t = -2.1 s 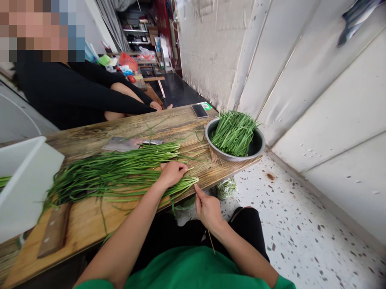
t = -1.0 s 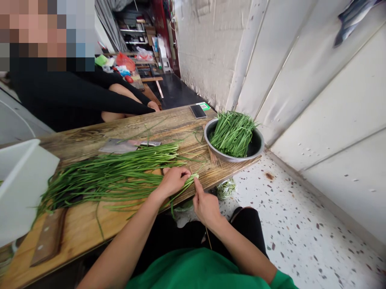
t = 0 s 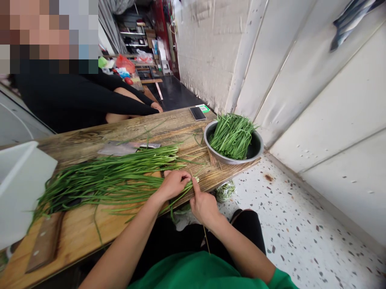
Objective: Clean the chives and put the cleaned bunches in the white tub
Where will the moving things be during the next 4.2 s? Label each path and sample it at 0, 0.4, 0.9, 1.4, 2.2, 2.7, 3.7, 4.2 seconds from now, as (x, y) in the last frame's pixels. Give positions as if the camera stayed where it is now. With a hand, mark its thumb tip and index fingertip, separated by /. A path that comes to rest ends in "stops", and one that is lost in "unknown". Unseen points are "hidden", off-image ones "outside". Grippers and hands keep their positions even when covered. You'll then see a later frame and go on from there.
bunch of green chives: (179, 194) (175, 190) (177, 190) (176, 190) (176, 190) (176, 190) (171, 188) (172, 188)
left hand: (190, 179)/(192, 181) (182, 166)/(184, 165) (185, 168)/(186, 170) (186, 169)/(186, 171) (187, 170)/(187, 172) (186, 171)/(187, 171) (168, 161)/(169, 160) (168, 162)/(168, 162)

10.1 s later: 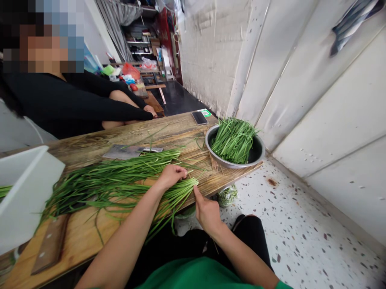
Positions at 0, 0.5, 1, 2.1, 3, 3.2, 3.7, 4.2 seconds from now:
left hand: (188, 173)/(187, 177) (188, 174)/(187, 178) (187, 175)/(187, 178) (188, 175)/(188, 178) (189, 174)/(189, 178) (188, 174)/(188, 179) (181, 171)/(183, 172) (173, 166)/(174, 166)

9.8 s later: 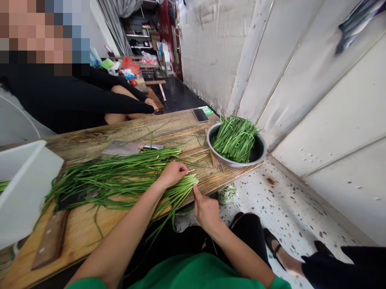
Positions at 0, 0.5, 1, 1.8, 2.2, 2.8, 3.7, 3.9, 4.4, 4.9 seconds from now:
left hand: (188, 172)/(188, 174) (188, 174)/(188, 176) (187, 170)/(186, 170) (178, 178)/(179, 179) (186, 170)/(186, 172) (188, 171)/(188, 173) (186, 173)/(188, 174) (186, 175)/(188, 177) (172, 165)/(171, 166) (189, 171)/(188, 170)

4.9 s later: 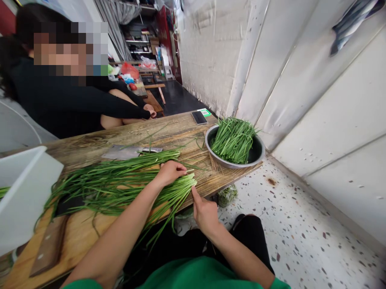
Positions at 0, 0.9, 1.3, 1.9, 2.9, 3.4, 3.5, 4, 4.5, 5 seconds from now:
left hand: (188, 173)/(187, 172) (187, 173)/(188, 172) (188, 173)/(186, 173) (188, 173)/(187, 174) (183, 167)/(184, 168) (181, 177)/(179, 178) (180, 177)/(179, 179) (185, 163)/(185, 165) (182, 174)/(182, 175) (189, 168)/(189, 168)

